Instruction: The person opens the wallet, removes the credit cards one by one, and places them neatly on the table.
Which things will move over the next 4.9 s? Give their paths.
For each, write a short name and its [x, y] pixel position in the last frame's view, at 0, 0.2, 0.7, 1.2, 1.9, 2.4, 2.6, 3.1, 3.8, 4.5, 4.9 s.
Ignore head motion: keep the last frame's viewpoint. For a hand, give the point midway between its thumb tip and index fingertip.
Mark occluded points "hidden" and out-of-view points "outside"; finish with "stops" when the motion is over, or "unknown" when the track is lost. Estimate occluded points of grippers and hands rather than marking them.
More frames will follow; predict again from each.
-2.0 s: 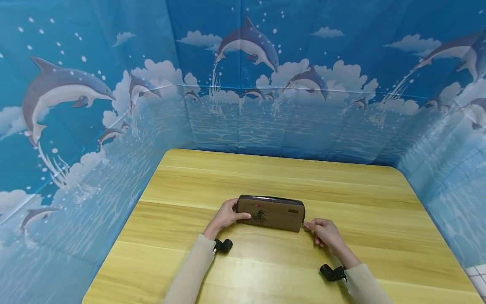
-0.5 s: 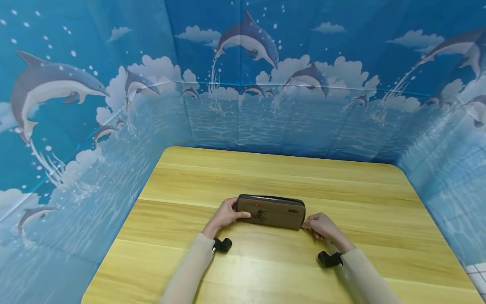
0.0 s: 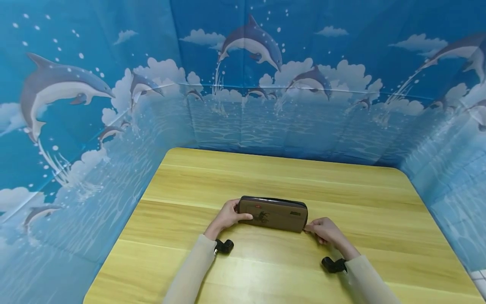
right hand: [312, 230] [314, 231] [315, 232] [316, 232] [317, 232] [320, 221] [316, 209] [305, 203] [302, 207] stops

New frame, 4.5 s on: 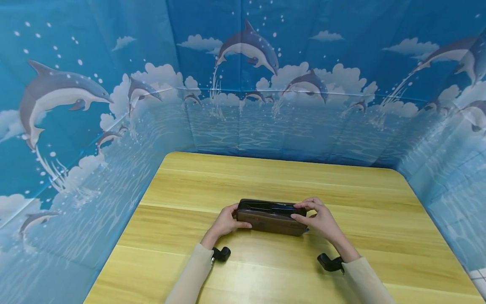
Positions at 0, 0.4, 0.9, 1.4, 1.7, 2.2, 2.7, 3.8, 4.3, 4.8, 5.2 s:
left hand: [259, 218] [255, 211] [253, 202] [254, 206] [255, 207] [254, 209] [255, 211] [254, 217] stops
right hand: [300, 212] [301, 212] [300, 212] [300, 213] [301, 213] [301, 214] [303, 211] [305, 222] [305, 220] [301, 214] [289, 202]

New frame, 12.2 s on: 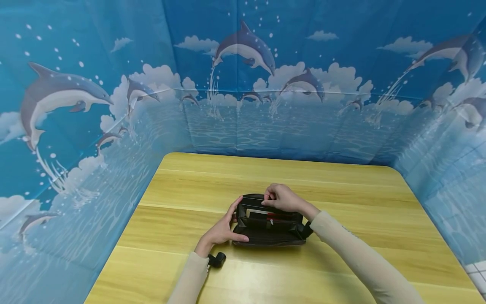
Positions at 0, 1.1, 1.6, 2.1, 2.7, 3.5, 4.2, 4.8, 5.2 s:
black credit card: [257, 203] [256, 200] [256, 201] [256, 200] [257, 198] [258, 195] [258, 185] [260, 184] [262, 187]
right hand: [271, 203] [272, 200] [272, 202] [273, 202] [274, 198] [274, 193] [275, 187] [276, 185] [279, 184]

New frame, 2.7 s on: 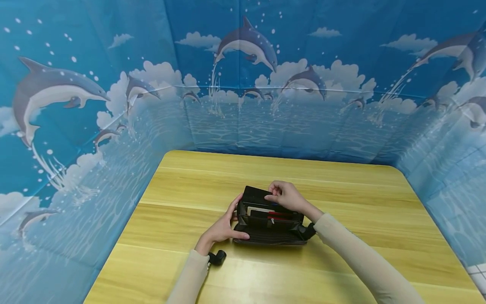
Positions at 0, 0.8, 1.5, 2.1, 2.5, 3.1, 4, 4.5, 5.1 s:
black credit card: [258, 196] [259, 193] [259, 183] [261, 182] [263, 186] [271, 184] [286, 181] [300, 183] [309, 190]
right hand: [275, 196] [275, 192] [276, 185] [278, 183] [280, 183] [288, 181] [302, 176] [316, 179] [324, 187]

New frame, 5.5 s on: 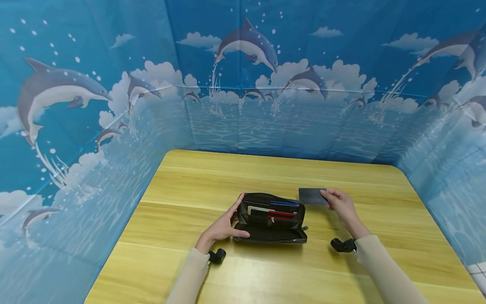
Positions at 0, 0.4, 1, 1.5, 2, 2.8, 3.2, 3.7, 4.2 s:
black credit card: [313, 197] [317, 202] [319, 206] [318, 207] [318, 210] stops
right hand: [329, 192] [333, 198] [334, 201] [334, 202] [334, 205] stops

